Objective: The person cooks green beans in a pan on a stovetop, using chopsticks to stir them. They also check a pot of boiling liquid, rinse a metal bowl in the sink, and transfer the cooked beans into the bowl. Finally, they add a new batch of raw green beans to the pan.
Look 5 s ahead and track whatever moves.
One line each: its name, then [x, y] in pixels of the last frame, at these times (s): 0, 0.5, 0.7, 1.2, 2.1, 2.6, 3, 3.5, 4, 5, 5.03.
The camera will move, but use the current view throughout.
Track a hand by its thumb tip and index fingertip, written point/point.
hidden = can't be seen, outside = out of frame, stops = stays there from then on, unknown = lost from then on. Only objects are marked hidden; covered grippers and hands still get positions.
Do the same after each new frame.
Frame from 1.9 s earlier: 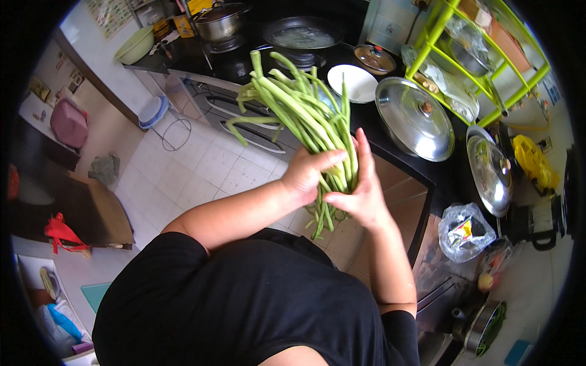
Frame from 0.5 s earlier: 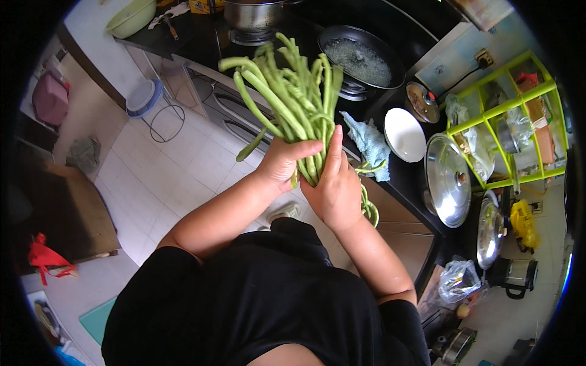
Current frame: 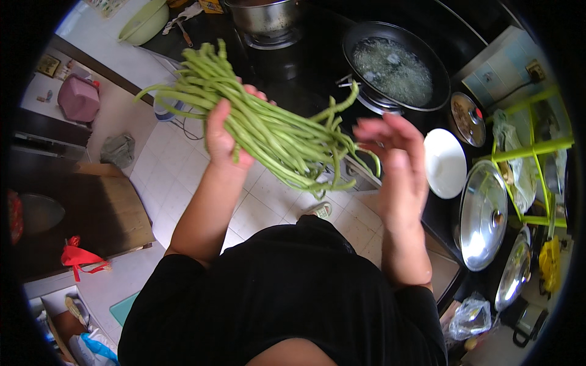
bunch of long green beans: [261, 128] [280, 65] [286, 66] [248, 123] [228, 166] [404, 95] [412, 68] [393, 69] [395, 76] [390, 50] [388, 47]
left hand: [223, 100]/[240, 81] [174, 64]/[209, 10] [189, 54]/[236, 12] [207, 86]/[262, 59] [218, 121]/[255, 88] [378, 37]/[380, 32] [403, 46]/[407, 38] [380, 39]/[384, 37] [383, 71]/[393, 59] [291, 97]/[299, 91] [289, 95]/[297, 90]
right hand: [374, 160]/[381, 115] [379, 72]/[305, 64] [389, 68]/[322, 58] [359, 100]/[343, 94] [333, 182]/[324, 177] [462, 105]/[445, 100] [436, 64]/[432, 66] [409, 78]/[435, 75] [422, 86]/[440, 89] [426, 97]/[426, 85] [427, 89]/[427, 74]

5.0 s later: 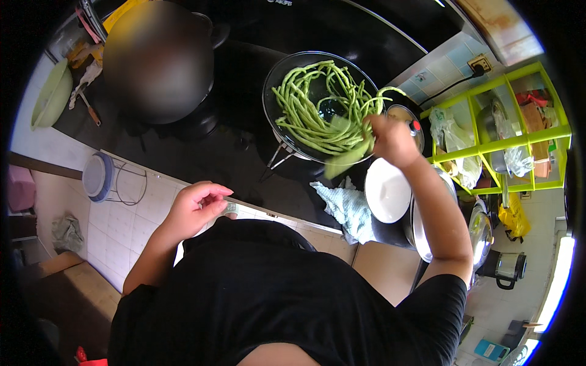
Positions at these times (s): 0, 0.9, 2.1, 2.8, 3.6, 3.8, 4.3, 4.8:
bunch of long green beans: [322, 119] [321, 115] [380, 129] [354, 128] [345, 115] [350, 117] [351, 117] [344, 111]
left hand: [224, 205]/[230, 195] [229, 185]/[237, 179] [257, 210]/[268, 201] [348, 120]/[344, 118] [339, 131]/[337, 127] [345, 133]/[344, 127] [348, 135]/[344, 128] [347, 141]/[345, 135]
right hand: [366, 138]/[364, 122] [376, 127]/[369, 121] [411, 286]/[428, 306] [399, 259]/[396, 251] [394, 238]/[390, 229] [393, 234]/[389, 227] [379, 171]/[376, 165] [363, 135]/[357, 137]

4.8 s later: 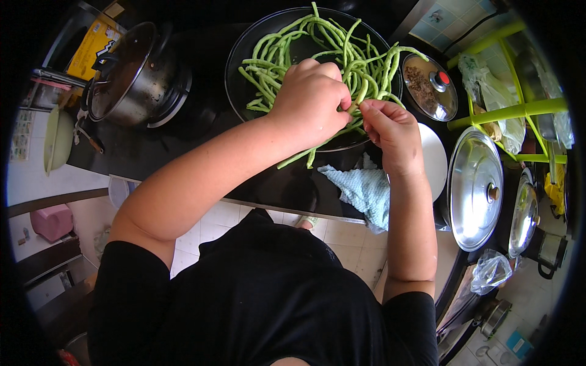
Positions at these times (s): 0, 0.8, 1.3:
bunch of long green beans: [320, 78] [310, 64] [304, 79]
left hand: [344, 115]/[340, 108] [347, 102]/[345, 82] [294, 269]/[315, 250]
right hand: [364, 104]/[358, 108] [389, 142]/[389, 137] [372, 266]/[370, 260]

